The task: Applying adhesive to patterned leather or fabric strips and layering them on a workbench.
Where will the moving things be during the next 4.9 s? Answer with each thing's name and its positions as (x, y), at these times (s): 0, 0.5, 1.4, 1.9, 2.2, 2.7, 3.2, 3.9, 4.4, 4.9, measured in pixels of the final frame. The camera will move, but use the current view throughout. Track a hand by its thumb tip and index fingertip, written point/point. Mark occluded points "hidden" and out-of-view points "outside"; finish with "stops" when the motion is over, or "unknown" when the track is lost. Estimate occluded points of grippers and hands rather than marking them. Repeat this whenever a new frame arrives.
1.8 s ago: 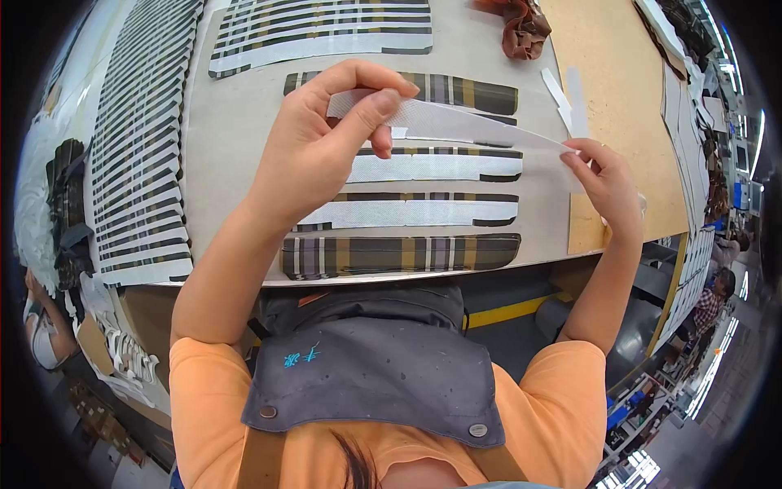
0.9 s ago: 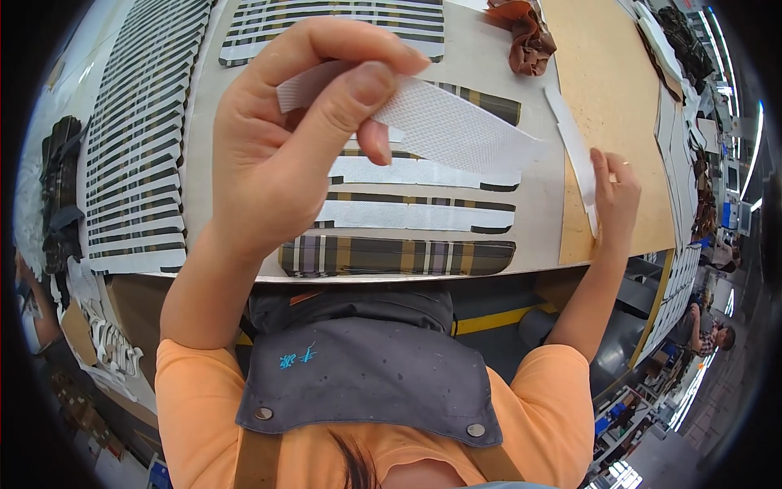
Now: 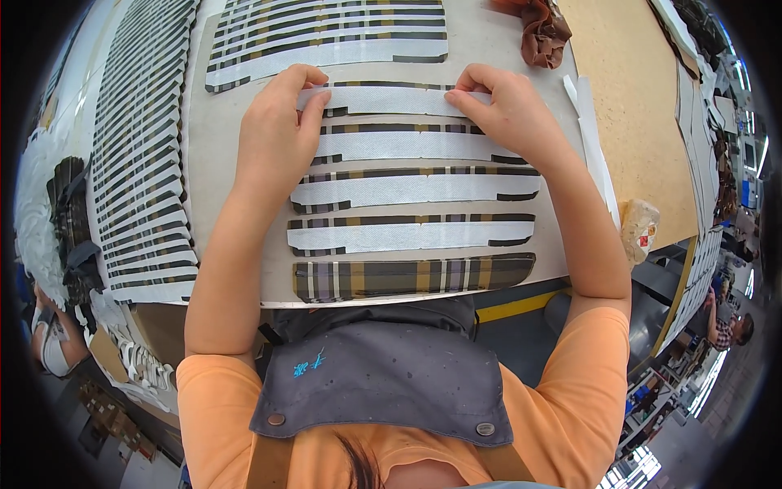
white mesh backing strip: (391, 99) (391, 101) (414, 102) (418, 101) (423, 101) (411, 97) (425, 96) (417, 96) stops
left hand: (322, 94)/(319, 83) (322, 95)/(317, 84) (385, 146)/(391, 112) (385, 146)/(391, 113) (385, 148)/(389, 111) (394, 148)/(391, 108) (329, 101)/(337, 97) (335, 138)/(322, 85) (381, 175)/(375, 106) (355, 197)/(361, 134)
right hand: (453, 97)/(463, 95) (450, 98)/(463, 98) (485, 105)/(503, 99) (512, 108)/(521, 101) (543, 111)/(549, 104) (425, 131)/(419, 108) (533, 131)/(529, 117) (506, 123)/(502, 82) (434, 153)/(431, 88) (487, 175)/(479, 128)

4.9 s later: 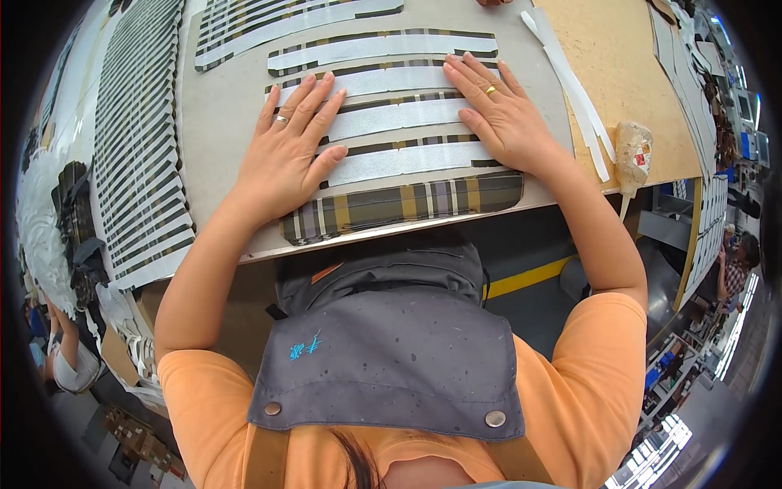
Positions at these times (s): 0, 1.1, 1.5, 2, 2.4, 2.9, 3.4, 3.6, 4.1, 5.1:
plaid strip with white backing: (391, 76) (391, 76) (391, 76) (391, 76) (391, 76) (391, 76) (391, 76) (381, 68) (379, 65) (385, 46)
plaid strip with white backing: (397, 112) (397, 112) (397, 112) (379, 103) (386, 102) (389, 97) (383, 83) (384, 83) (381, 81) (386, 60)
plaid strip with white backing: (402, 158) (393, 129) (391, 129) (390, 126) (398, 127) (398, 122) (387, 106) (388, 106) (385, 105) (389, 81)
left hand: (336, 146)/(335, 88) (286, 151)/(282, 141) (286, 147)/(279, 131) (284, 137)/(280, 118) (291, 135)/(292, 112) (293, 136)/(286, 122) (277, 110)/(272, 100) (277, 111)/(273, 99) (279, 108)/(276, 83) (279, 82)/(269, 82)
right hand: (463, 111)/(447, 69) (505, 111)/(507, 108) (509, 109)/(511, 107) (509, 109)/(512, 95) (510, 110)/(514, 103) (515, 98)/(517, 99) (498, 86)/(501, 83) (496, 86)/(503, 84) (496, 83)/(501, 61) (494, 62)/(501, 66)

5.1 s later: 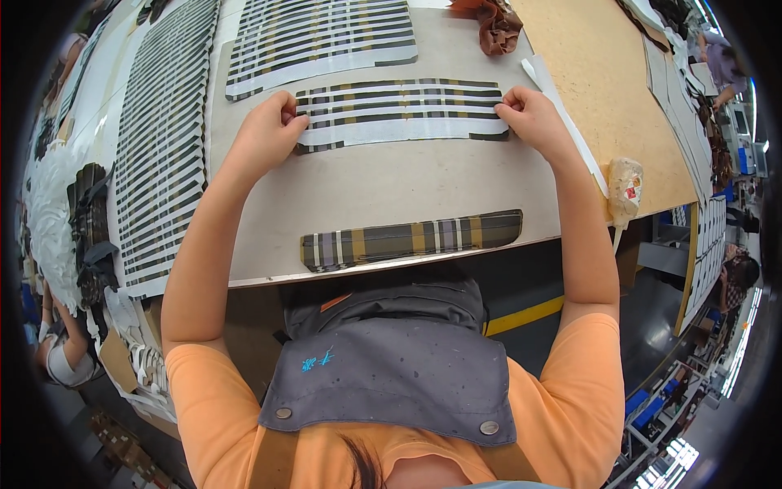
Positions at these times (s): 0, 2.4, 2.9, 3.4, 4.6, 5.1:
white mesh backing strip: (401, 87) (322, 75) stops
olive plaid fabric strip: (401, 83) (322, 72) stops
plaid strip with white backing: (402, 94) (323, 81) stops
plaid strip with white backing: (402, 106) (325, 91) stops
plaid strip with white backing: (403, 126) (329, 107) (328, 107) (331, 104) (326, 105) (324, 104)
left hand: (303, 119)/(294, 119) (228, 108)/(223, 107) (232, 109)/(224, 108) (218, 106)/(213, 99) (233, 140)/(232, 123) (249, 137)/(242, 117)
right hand: (498, 109)/(505, 113) (416, 65)/(426, 72) (415, 65)/(427, 72) (432, 58)/(444, 62) (432, 81)/(436, 77) (428, 82)/(436, 79)

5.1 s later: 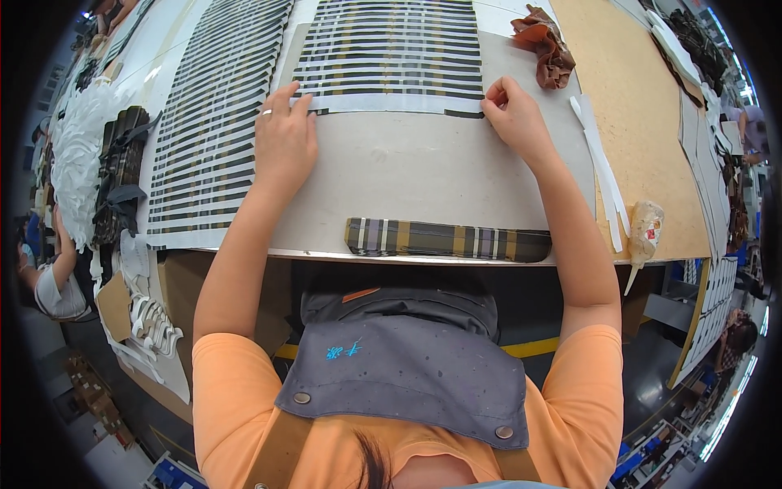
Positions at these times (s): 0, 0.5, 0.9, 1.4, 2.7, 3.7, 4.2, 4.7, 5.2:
white mesh backing strip: hidden hidden hidden hidden (563, 134) (426, 240) (421, 240) (421, 238) (439, 240)
left hand: (307, 117)/(304, 97) (371, 118)/(371, 90) (372, 136)/(371, 109) (385, 239)/(397, 208) (577, 191)/(579, 163) (367, 233)/(368, 223) (362, 231)/(363, 223) (369, 229)/(364, 220) (399, 276)/(413, 249)
right hand: (484, 102)/(491, 101) (489, 97)/(497, 93) (512, 152)/(516, 141) (492, 239)/(493, 212) (587, 125)/(585, 129) (476, 240)/(490, 236) stops

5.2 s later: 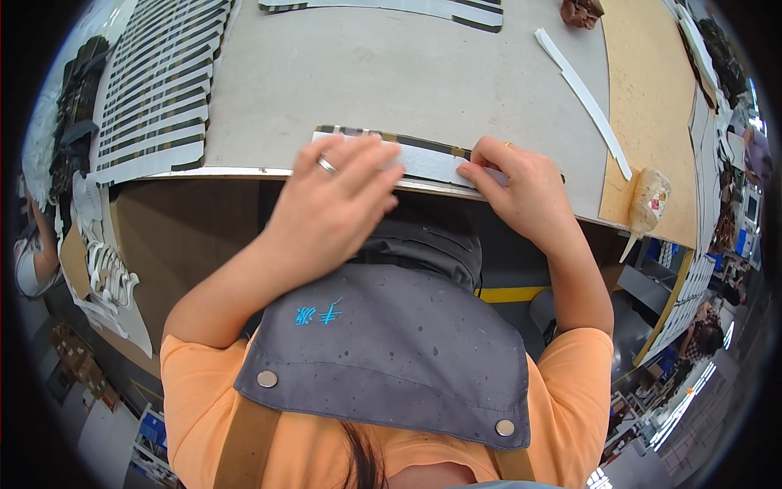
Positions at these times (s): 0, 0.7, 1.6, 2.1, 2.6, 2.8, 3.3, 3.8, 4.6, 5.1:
white mesh backing strip: (428, 164) (441, 167) (432, 166) (429, 164) (428, 159) (420, 159) (420, 149) (401, 58) (378, 20) (378, 20)
olive plaid fabric strip: (431, 158) (431, 158) (431, 158) (431, 158) (433, 157) (426, 157) (423, 147) (402, 52) (379, 14) (379, 15)
left hand: (376, 203)/(396, 170) (381, 206)/(407, 170) (379, 205)/(406, 174) (308, 171)/(319, 134) (308, 132)/(318, 101) (331, 144)/(345, 108) (345, 144)/(385, 99) (293, 46)/(303, 23) (260, 16)/(256, 3) (253, 13)/(247, 1)
right hand: (464, 168)/(482, 168) (535, 188)/(543, 181) (523, 189)/(533, 156) (525, 209)/(551, 170) (471, 170)/(478, 161) (469, 164)/(476, 158) (481, 165)/(490, 161) (500, 87)/(506, 70) (492, 31)/(501, 24) (493, 30)/(501, 27)

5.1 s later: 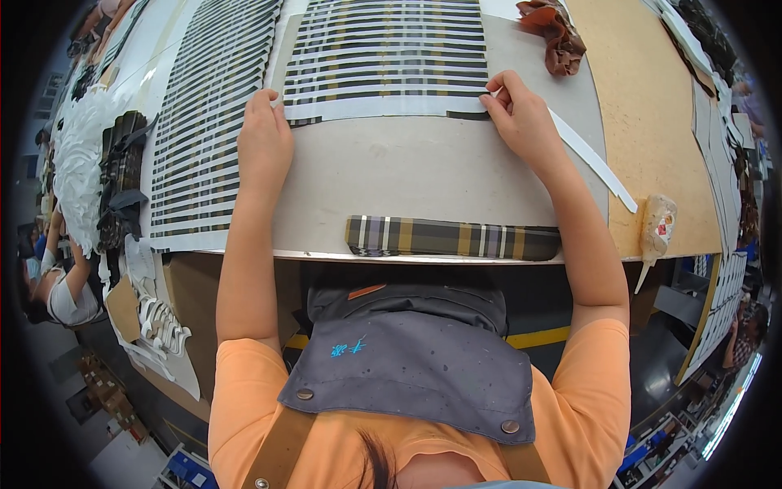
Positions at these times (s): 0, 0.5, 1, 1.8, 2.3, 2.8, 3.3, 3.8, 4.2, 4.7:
olive plaid fabric strip: (452, 238) (446, 232) (452, 232) (452, 182) (454, 187) (453, 148) (453, 138) stops
left hand: (278, 107)/(271, 95) (399, 249)/(408, 211) (407, 246)/(410, 218) (408, 182)/(419, 165) (412, 172)/(414, 167) (412, 135)/(411, 131) (377, 124)/(374, 118) (431, 179)/(435, 165) (417, 163)/(417, 157) (407, 160)/(406, 155)
right hand: (485, 98)/(493, 93) (490, 250)/(489, 218) (495, 247)/(498, 224) (494, 186)/(492, 171) (487, 186)/(487, 165) (499, 152)/(496, 131) (542, 142)/(549, 127) (493, 185)/(497, 170) (512, 170)/(518, 164) (519, 161)/(520, 153)

